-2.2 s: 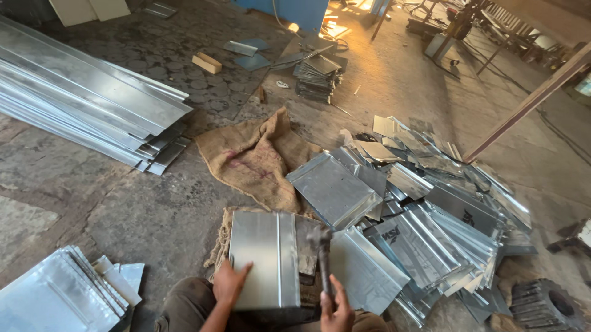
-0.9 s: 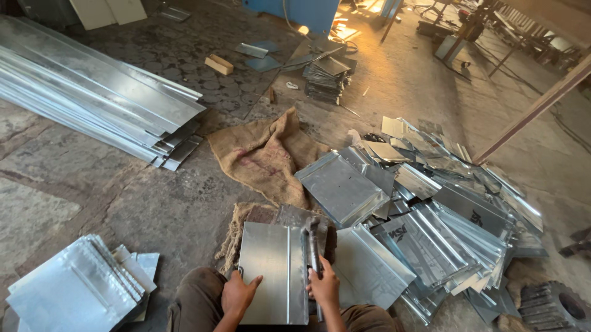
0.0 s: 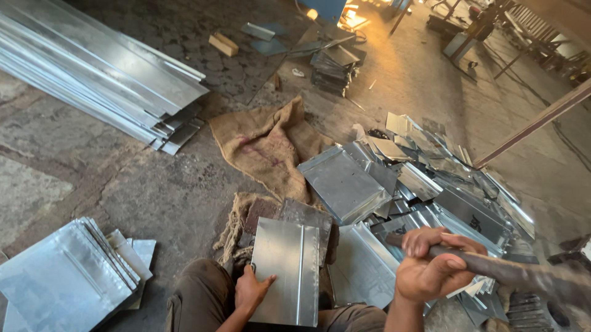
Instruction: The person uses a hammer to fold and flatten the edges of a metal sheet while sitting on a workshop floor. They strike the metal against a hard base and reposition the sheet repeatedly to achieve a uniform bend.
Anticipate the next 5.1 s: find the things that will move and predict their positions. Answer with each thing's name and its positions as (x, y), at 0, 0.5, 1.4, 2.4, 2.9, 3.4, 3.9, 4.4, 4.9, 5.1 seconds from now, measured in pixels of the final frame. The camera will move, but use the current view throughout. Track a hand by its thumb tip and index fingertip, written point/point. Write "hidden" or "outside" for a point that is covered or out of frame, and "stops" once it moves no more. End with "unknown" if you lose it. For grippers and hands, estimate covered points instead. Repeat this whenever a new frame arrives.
hammer: (508, 273) (350, 218) (484, 229) (313, 254) (408, 244) (380, 220) (363, 216) (336, 227) (327, 245) (319, 249)
left hand: (274, 277)/(253, 273) (273, 272)/(250, 266) (274, 271)/(252, 267) (273, 269)/(252, 267) (272, 271)/(250, 268) (271, 267)/(251, 265) (272, 270)/(251, 267) (272, 270)/(251, 265) (271, 268)/(251, 266) (269, 264)/(251, 262)
right hand: (448, 261)/(439, 240) (346, 244)/(339, 253) (423, 237)/(411, 232) (308, 267)/(313, 274) (358, 250)/(352, 246) (354, 246)/(345, 248) (353, 252)/(345, 247) (333, 262)/(330, 254) (323, 273)/(326, 265) (321, 272)/(319, 275)

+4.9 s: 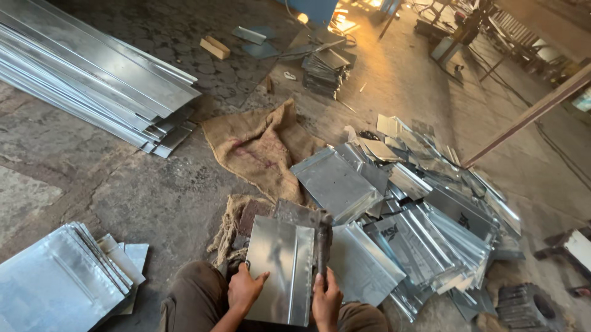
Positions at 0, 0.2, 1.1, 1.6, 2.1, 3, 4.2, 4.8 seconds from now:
hammer: (322, 247) (315, 252) (403, 273) (445, 260) (368, 244) (415, 274) (308, 258) (389, 282)
metal sheet with folded edge: (280, 271) (279, 267) (275, 203) (276, 204) (275, 201) (276, 205) stops
left hand: (267, 271)/(247, 270) (266, 267)/(247, 265) (271, 209)/(249, 212) (271, 209)/(250, 212) (269, 207)/(249, 211) (271, 209)/(249, 212) stops
right hand: (319, 276)/(322, 268) (317, 274)/(315, 278) (403, 258)/(389, 257) (420, 268)/(414, 254) (348, 264)/(348, 261) (388, 267)/(379, 256) (311, 279)/(315, 282) (341, 272)/(338, 263)

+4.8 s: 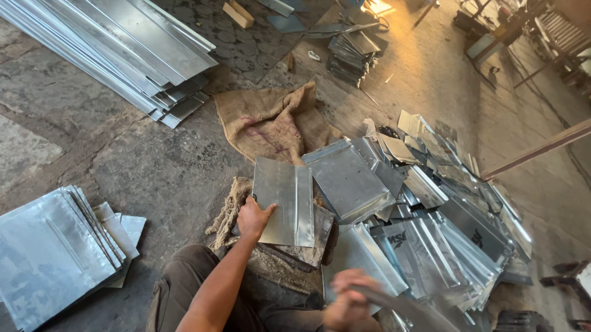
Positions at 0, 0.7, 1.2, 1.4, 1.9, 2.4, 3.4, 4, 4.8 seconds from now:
hammer: (402, 307) (319, 253) (382, 283) (392, 290) (381, 276) (335, 253) (363, 248) (324, 251) (364, 252)
metal sheet with folded edge: (284, 202) (282, 201) (317, 230) (295, 247) (287, 244) (281, 264) (284, 271) (281, 269) (279, 264)
left hand: (277, 207)/(254, 207) (271, 201)/(251, 201) (283, 228)/(288, 224) (257, 244)/(273, 236) (258, 241)/(239, 234) (266, 280)/(248, 271) (268, 283)/(248, 279) (267, 278)/(248, 277) (262, 274)/(243, 275)
right hand: (350, 288)/(346, 277) (318, 275)/(317, 283) (374, 296)/(364, 298) (375, 298)/(366, 301) (361, 293)/(358, 290) (330, 283)/(343, 265) (342, 275)/(362, 263) (318, 270)/(330, 254) (343, 277)/(351, 268)

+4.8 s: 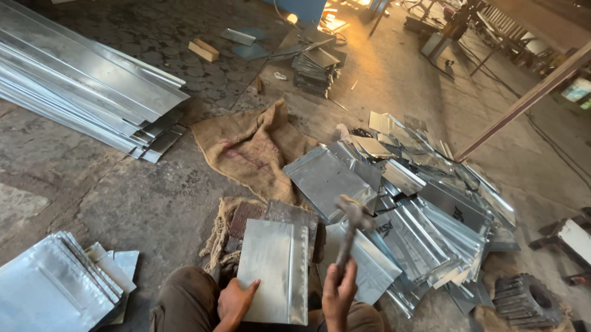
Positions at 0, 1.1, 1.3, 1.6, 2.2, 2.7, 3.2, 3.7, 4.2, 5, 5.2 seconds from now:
hammer: (347, 242) (321, 242) (307, 259) (306, 256) (311, 249) (315, 254) (323, 254) (347, 244) (327, 245) (307, 246) (311, 260)
metal sheet with folded edge: (273, 271) (274, 272) (271, 270) (273, 273) (274, 269) (276, 268) (272, 256) (271, 214) (269, 211) stops
left hand: (258, 282)/(240, 288) (262, 287)/(242, 285) (263, 288)/(242, 280) (262, 289)/(242, 286) (263, 284)/(244, 282) (262, 283)/(244, 280) (259, 267)/(241, 270) (260, 225)/(244, 231) (258, 225)/(242, 231) (257, 222)/(238, 235) (257, 223)/(238, 235)
right hand: (331, 269)/(338, 259) (316, 269)/(325, 249) (310, 277)/(315, 258) (308, 278)/(313, 259) (312, 267)/(318, 250) (315, 274)/(321, 258) (323, 279)/(331, 262) (340, 280)/(354, 260) (325, 274)/(334, 257) (302, 271)/(309, 251) (308, 275)/(313, 257)

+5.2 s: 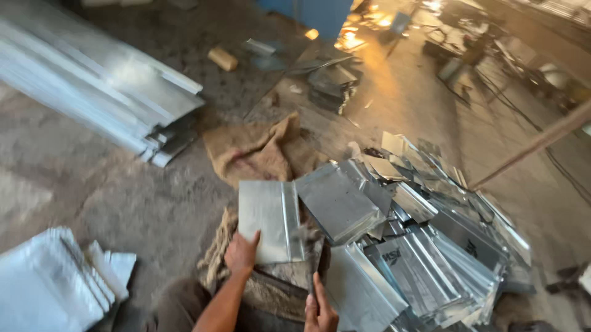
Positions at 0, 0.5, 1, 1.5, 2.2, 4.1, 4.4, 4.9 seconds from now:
hammer: (314, 275) (322, 269) (322, 277) (306, 275) (301, 269) outside outside (323, 324)
metal sheet with folded edge: (271, 221) (269, 213) (274, 209) (279, 215) (281, 219) outside stops
metal sheet with raised ridge: (364, 289) (364, 289) (364, 289) (364, 289) (364, 289) (364, 289) (364, 289) (300, 255)
left hand: (260, 230)/(240, 240) (259, 226)/(239, 238) (260, 227)/(242, 242) (260, 231)/(242, 245) (262, 234)/(241, 245) (159, 267)/(153, 268) (255, 252)/(249, 251) (273, 281)/(264, 283)
right hand: (310, 291)/(316, 272) (321, 296)/(328, 281) (318, 310)/(327, 292) (306, 294)/(315, 277) (300, 299)/(307, 279) outside (383, 315)/(381, 323) (326, 312)/(326, 320)

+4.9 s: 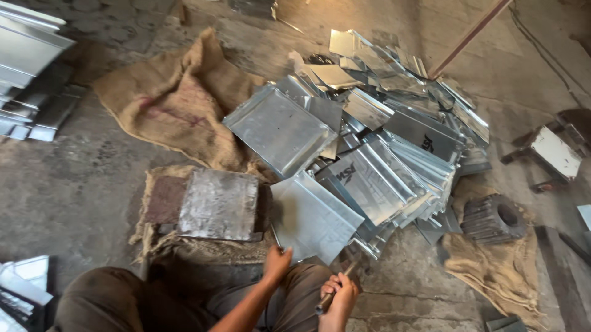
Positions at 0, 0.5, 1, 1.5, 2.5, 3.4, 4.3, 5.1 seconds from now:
hammer: (340, 284) (333, 283) (345, 283) (387, 270) (341, 246) (337, 235) (365, 217) (457, 221)
metal sheet with raised ridge: (314, 219) (305, 216) (311, 193) (255, 261) (280, 247) (276, 241) (281, 246) (287, 241)
left hand: (293, 245)/(285, 247) (290, 225)/(294, 232) (298, 203)/(296, 202) (228, 251)/(227, 255) (271, 241)/(257, 238) (275, 235)/(255, 233) (277, 239)/(258, 234) (281, 234)/(263, 235)
right hand: (343, 274)/(342, 280) (328, 278)/(329, 284) (338, 279)/(341, 282) (373, 277)/(389, 271) (342, 269)/(338, 279) (344, 247)/(340, 257) (360, 241)/(353, 249) (415, 247)/(400, 242)

